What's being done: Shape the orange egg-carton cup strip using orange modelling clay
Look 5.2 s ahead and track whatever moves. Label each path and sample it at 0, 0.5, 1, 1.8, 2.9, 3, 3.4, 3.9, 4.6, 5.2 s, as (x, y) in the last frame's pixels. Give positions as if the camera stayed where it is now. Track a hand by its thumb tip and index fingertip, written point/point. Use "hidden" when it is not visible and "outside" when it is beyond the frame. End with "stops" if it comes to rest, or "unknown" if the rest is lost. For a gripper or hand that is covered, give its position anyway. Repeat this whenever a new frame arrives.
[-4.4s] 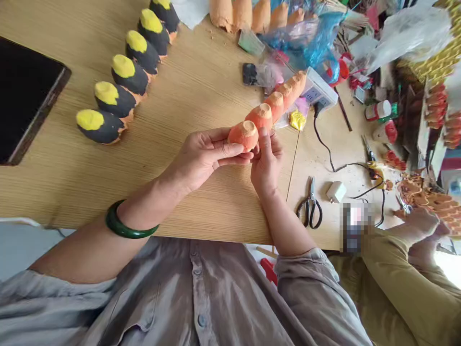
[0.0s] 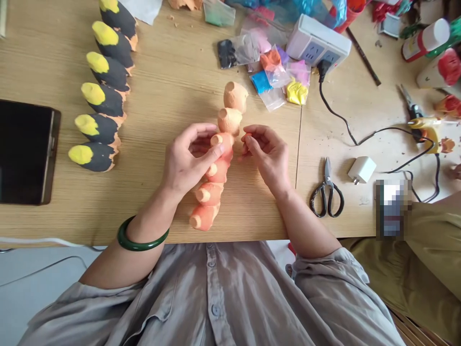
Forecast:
small piece of orange modelling clay: (243, 138) (239, 142) (233, 149) (231, 149) (233, 151) (233, 151) (232, 150) (232, 148) (228, 142) (228, 148)
left hand: (230, 142)/(216, 129) (226, 143)/(216, 134) (236, 152)/(234, 143) (235, 150)/(233, 146) (236, 148)/(233, 151) (237, 150)/(233, 150) (236, 151)/(233, 151) (232, 153)/(231, 146) (219, 138)/(219, 135) (228, 151)/(228, 139)
right hand: (240, 131)/(241, 131) (240, 135)/(239, 136) (233, 139)/(235, 155) (226, 146)/(232, 159) (230, 146)/(235, 156) (231, 143)/(235, 156) (228, 143)/(233, 156) (226, 142)/(234, 152) (230, 146)/(229, 139) (229, 145)/(231, 153)

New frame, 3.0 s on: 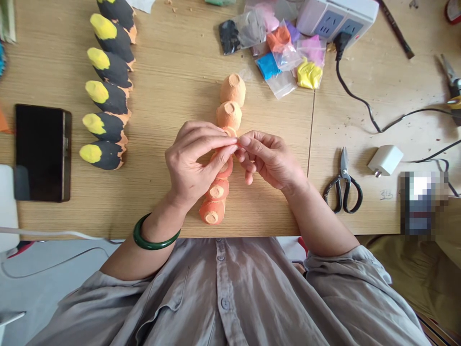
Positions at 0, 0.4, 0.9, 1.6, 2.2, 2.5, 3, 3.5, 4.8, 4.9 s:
small piece of orange modelling clay: (238, 144) (237, 144) (236, 142) (232, 134) (233, 141) (235, 144) (236, 140) (238, 140) (244, 132) (244, 132)
left hand: (243, 143)/(238, 143) (241, 144)/(239, 145) (237, 146)/(235, 139) (223, 131)/(222, 127) (232, 145)/(233, 131) (237, 144)/(243, 135) (233, 140)/(242, 135) (230, 141)/(231, 120) (236, 137)/(232, 122) (236, 137)/(232, 123)
right hand: (235, 136)/(240, 150) (232, 136)/(239, 150) (230, 135)/(240, 145) (235, 139)/(234, 132) (232, 137)/(236, 147) (224, 145)/(236, 151) (230, 131)/(238, 150) (232, 130)/(241, 145) (238, 130)/(239, 133) (238, 130)/(238, 133)

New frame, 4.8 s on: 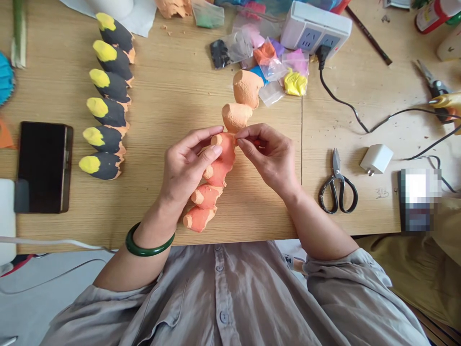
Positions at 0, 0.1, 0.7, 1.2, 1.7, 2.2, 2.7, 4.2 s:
orange egg-carton cup strip: (222, 157) (222, 157) (221, 156) (223, 159) (216, 170) (217, 171) (214, 169) (212, 167)
left hand: (227, 143)/(223, 129) (227, 143)/(223, 130) (222, 139)/(221, 130) (222, 140)/(226, 131) (230, 143)/(230, 143) (235, 148)/(233, 146) (232, 150)/(232, 142) (226, 149)/(228, 145)
right hand: (228, 136)/(231, 139) (228, 136)/(230, 139) (240, 125)/(238, 131) (230, 128)/(245, 151) (215, 138)/(239, 160) (217, 137)/(243, 160) (211, 150)/(232, 158) (223, 148)/(233, 165)

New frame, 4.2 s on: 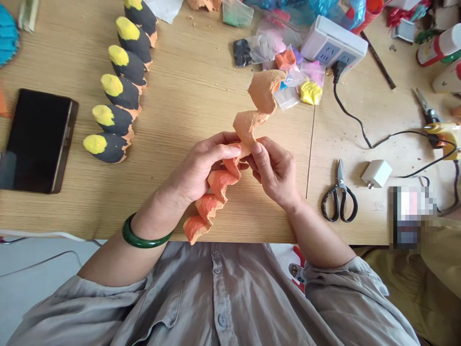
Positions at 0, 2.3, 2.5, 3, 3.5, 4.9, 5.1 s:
orange egg-carton cup strip: (233, 161) (223, 171) (229, 166) (231, 146) (224, 159) (229, 151) (227, 153)
left hand: (248, 145)/(247, 142) (247, 158)/(239, 156) (242, 143)/(243, 149) (250, 132)/(237, 114) (235, 141)/(230, 140) (245, 145)/(242, 131) (243, 145)/(239, 135)
right hand: (248, 143)/(249, 162) (237, 156)/(244, 172) (242, 148)/(251, 167) (238, 145)/(241, 150) (210, 170)/(236, 168) (230, 162)/(237, 167) (226, 165)/(235, 171)

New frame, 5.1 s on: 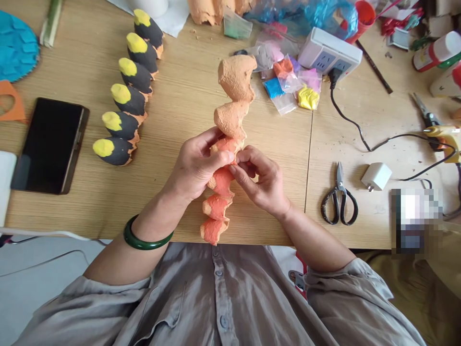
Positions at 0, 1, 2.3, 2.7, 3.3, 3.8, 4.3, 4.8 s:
orange egg-carton cup strip: (226, 156) (231, 165) (232, 169) (230, 170) stops
left hand: (242, 148)/(238, 139) (250, 156)/(245, 156) (244, 153)/(248, 160) (243, 162)/(247, 158) (244, 165)/(254, 153) (246, 155)/(241, 159) (253, 169)/(249, 158) (247, 157)/(247, 156)
right hand: (226, 168)/(234, 173) (240, 147)/(249, 163) (241, 148)/(248, 164) (241, 154)/(246, 166) (244, 149)/(248, 160) (241, 149)/(246, 162) (244, 147)/(249, 161) (238, 150)/(247, 163)

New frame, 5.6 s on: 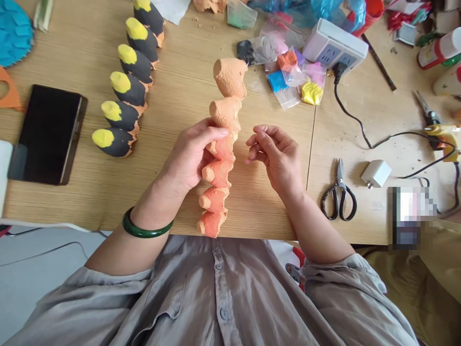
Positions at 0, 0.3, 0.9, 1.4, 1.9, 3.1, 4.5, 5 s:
orange egg-carton cup strip: (222, 153) (223, 154) (226, 156) (224, 164) (229, 163) (229, 163) (232, 157) (231, 157)
small piece of orange modelling clay: (256, 134) (253, 136) (248, 139) (251, 136) (247, 143) stops
left hand: (232, 126)/(228, 131) (231, 126)/(228, 132) (236, 133)/(231, 136) (238, 141)/(224, 116) (249, 144)/(250, 139) (244, 135)/(242, 133) (243, 147)/(234, 113) (238, 149)/(237, 112)
right hand: (253, 127)/(251, 134) (250, 131)/(246, 134) (247, 135)/(245, 137) (248, 132)/(248, 135) (249, 132)/(247, 149) (248, 134)/(246, 148) (244, 135)/(245, 144) (251, 142)/(241, 140)

